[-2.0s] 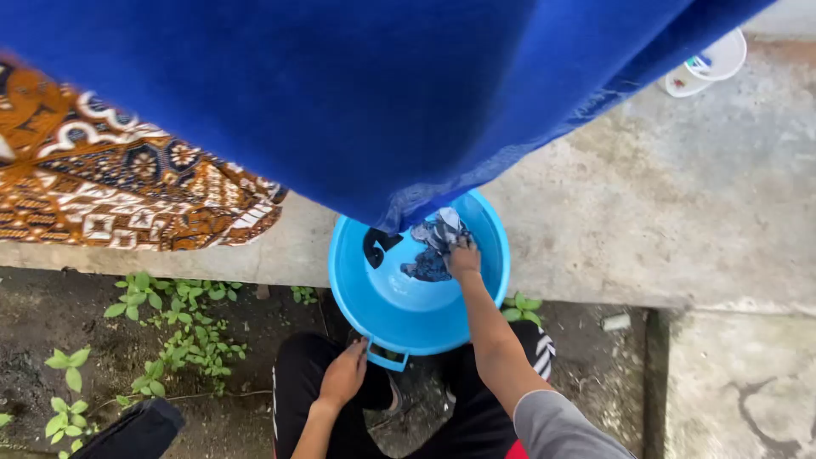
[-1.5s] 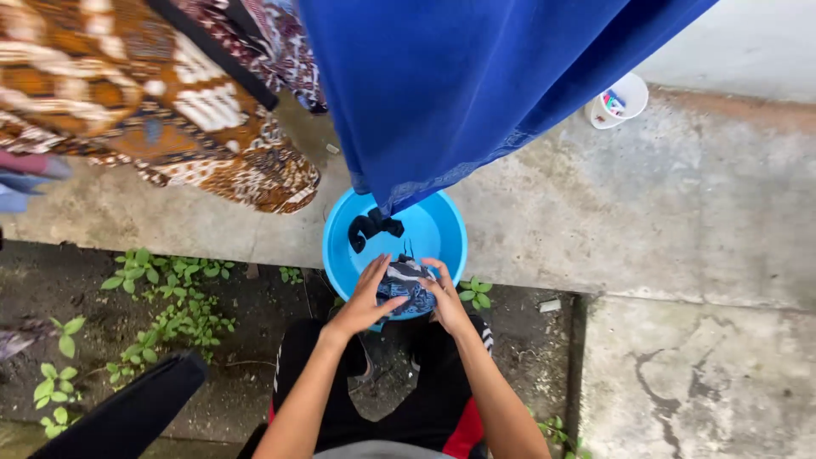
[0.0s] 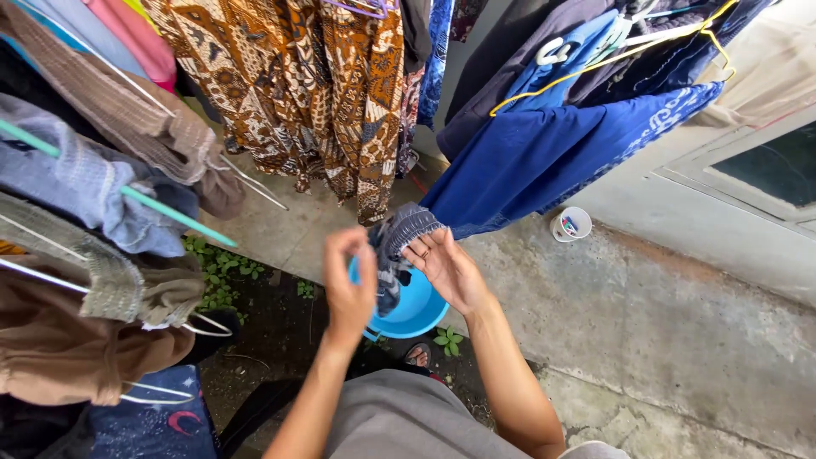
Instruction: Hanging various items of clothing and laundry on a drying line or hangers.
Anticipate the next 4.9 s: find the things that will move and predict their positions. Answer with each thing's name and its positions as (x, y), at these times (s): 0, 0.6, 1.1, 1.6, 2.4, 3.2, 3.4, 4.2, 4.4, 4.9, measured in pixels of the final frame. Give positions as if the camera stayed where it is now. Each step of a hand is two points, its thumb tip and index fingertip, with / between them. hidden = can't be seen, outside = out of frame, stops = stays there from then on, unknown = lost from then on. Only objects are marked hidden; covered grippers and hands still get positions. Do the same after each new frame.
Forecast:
grey-blue patterned shorts: (400, 245) (416, 238) (302, 279) (380, 268) (411, 253) (409, 257) (359, 263) (377, 283) (404, 270) (413, 242)
left hand: (368, 250)/(362, 235) (365, 225)/(365, 203) (384, 234)/(381, 240) (320, 248)/(327, 246) (320, 228)/(331, 222) (363, 251)/(380, 217) (397, 272)/(413, 251) (320, 238)/(320, 232) (358, 224)/(353, 208) (392, 268)/(389, 254)
right hand: (449, 232)/(435, 245) (463, 224)/(461, 217) (391, 249)/(404, 199) (409, 236)/(401, 205) (503, 236)/(495, 212) (468, 261)/(468, 236) (425, 268)/(418, 260) (393, 288)/(382, 262) (444, 252)/(432, 230) (409, 272)/(419, 220)

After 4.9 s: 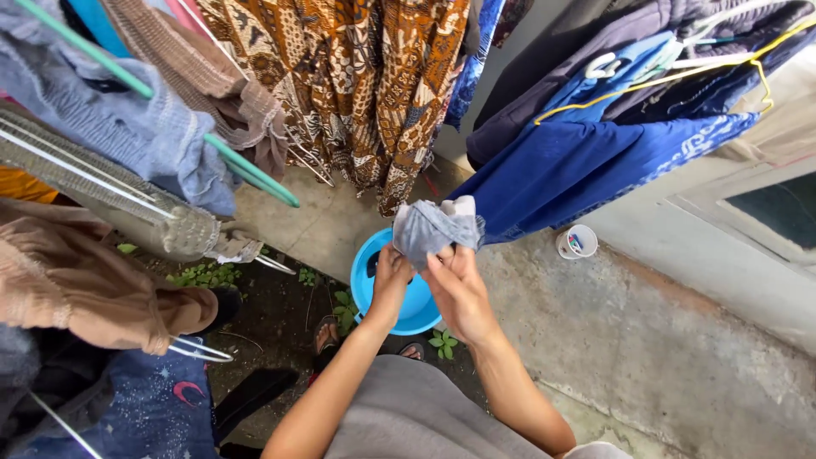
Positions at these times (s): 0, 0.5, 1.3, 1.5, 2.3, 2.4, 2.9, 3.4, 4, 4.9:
grey-blue patterned shorts: (436, 229) (407, 256) (363, 241) (376, 243) (392, 244) (394, 238) (375, 262) (413, 249) (366, 251) (385, 239)
left hand: (409, 255)/(407, 241) (318, 208)/(336, 208) (457, 247)/(440, 216) (471, 282)/(454, 249) (456, 292)/(449, 270) (451, 287)/(443, 274) (328, 202)/(347, 201) (394, 218)/(375, 204) (358, 214)/(358, 195) (297, 206)/(311, 201)
right hand: (436, 256)/(449, 207) (561, 262)/(559, 269) (401, 275)/(395, 270) (390, 271)/(384, 264) (379, 258)/(373, 246) (380, 257)/(372, 245) (425, 277)/(414, 256) (463, 261)/(481, 232) (389, 216)/(380, 191) (475, 229)/(469, 206)

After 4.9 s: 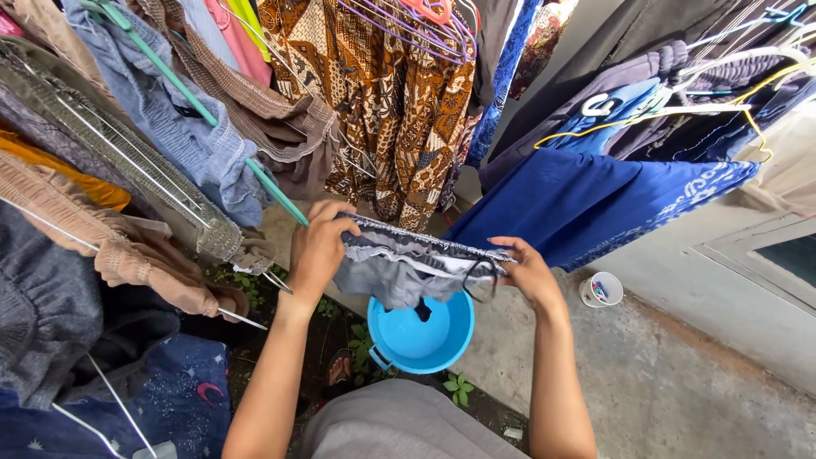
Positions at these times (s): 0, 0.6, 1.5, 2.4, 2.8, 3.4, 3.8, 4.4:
grey-blue patterned shorts: (411, 268) (435, 270) (376, 263) (361, 272) (353, 275) (375, 223) (419, 260) (441, 265)
thin silver wire hanger: hidden hidden hidden outside (493, 219) (439, 256) (461, 252) (439, 227)
left hand: (335, 232)/(348, 227) (360, 238)/(364, 217) (369, 271)/(376, 255) (349, 259)/(357, 239) (342, 239)/(355, 217) (416, 255)/(423, 236) (460, 244)/(456, 233) (449, 220)/(435, 213)
right hand: (497, 265)/(491, 243) (510, 282)/(506, 273) unknown

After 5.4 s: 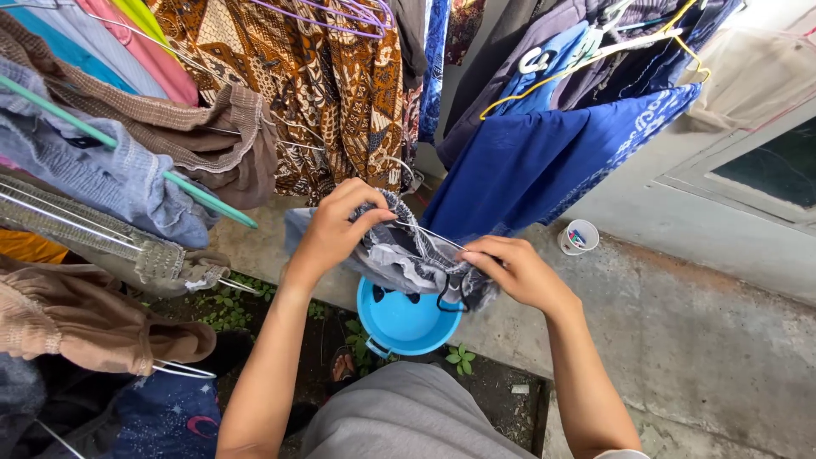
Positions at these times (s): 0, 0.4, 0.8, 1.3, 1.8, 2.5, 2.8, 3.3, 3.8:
grey-blue patterned shorts: (408, 258) (415, 249) (343, 203) (202, 85) (189, 119) (227, 95) (244, 90) (269, 107) (306, 151)
thin silver wire hanger: (405, 219) (428, 197) (361, 105) outside outside (204, 27) stops
left hand: (386, 211)/(381, 203) (342, 194)/(341, 177) (314, 200)/(297, 176) (191, 206)/(207, 182) (189, 216)/(198, 188) (308, 206)/(264, 168) (283, 197)/(292, 165) (284, 216)/(304, 188) (352, 357)/(344, 351)
right hand: (471, 258)/(462, 253) (508, 247)/(501, 260) (438, 173)/(428, 183) (284, 37)/(273, 51) (251, 48)/(244, 62) (297, 162)/(302, 124) (354, 190)/(323, 189) (353, 233)/(339, 227) (439, 363)/(439, 362)

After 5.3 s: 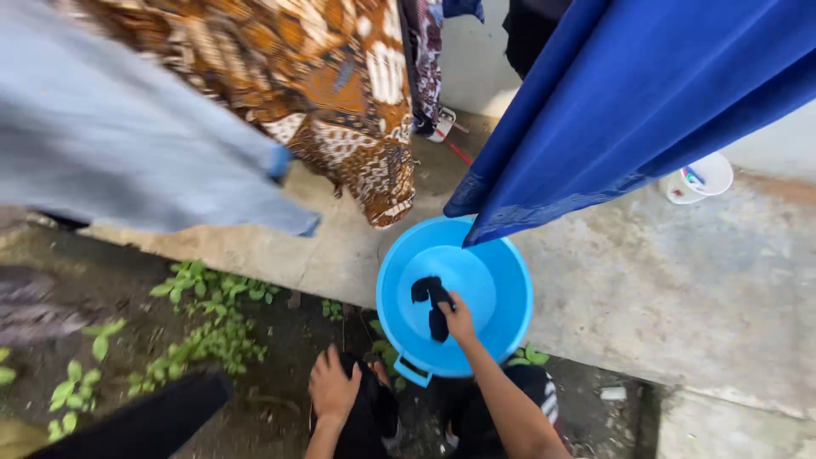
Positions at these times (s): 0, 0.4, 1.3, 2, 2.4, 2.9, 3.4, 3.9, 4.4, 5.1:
pair of black socks: (433, 303) (453, 324) (683, 354) outside (587, 428) (455, 357) outside outside (504, 412) outside
left hand: (358, 367)/(328, 352) (434, 353)/(393, 292) (157, 378)/(176, 414) unknown
right hand: (438, 302)/(441, 293) (478, 307)/(466, 298) outside outside (604, 371)/(540, 344) (562, 377)/(528, 273) outside unknown

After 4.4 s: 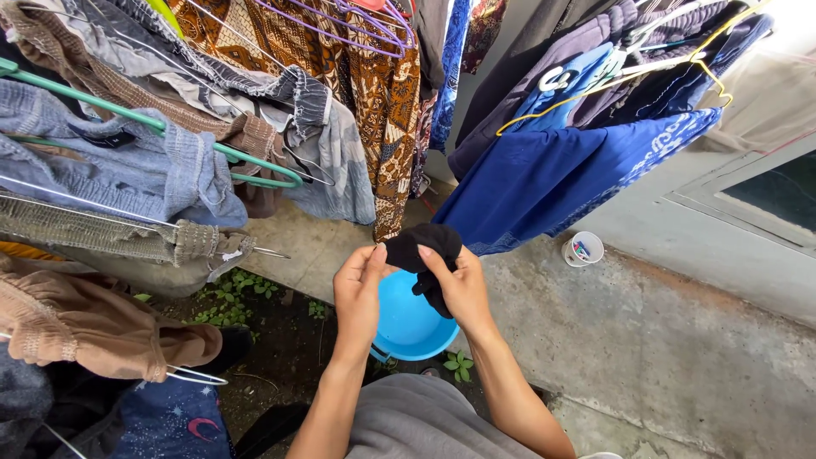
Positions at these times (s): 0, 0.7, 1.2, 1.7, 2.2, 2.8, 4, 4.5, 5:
pair of black socks: (427, 259) (410, 281) (408, 279) (429, 287) (442, 257) (452, 275) (395, 278) (386, 267) (392, 277)
left hand: (383, 252)/(395, 255) (367, 225)/(384, 227) (371, 213)/(387, 217) (384, 239)/(396, 238) (353, 241)/(359, 241) (439, 278)/(421, 233) (355, 245)/(375, 253) (339, 237)/(379, 231) (345, 246)/(389, 240)
right hand: (417, 255)/(417, 242) (423, 291)/(407, 264) (424, 266)/(409, 256) (441, 277)/(423, 255) (476, 254)/(466, 270) (455, 262)/(451, 261) (426, 303)/(418, 237) (432, 286)/(443, 268) (406, 299)/(409, 292)

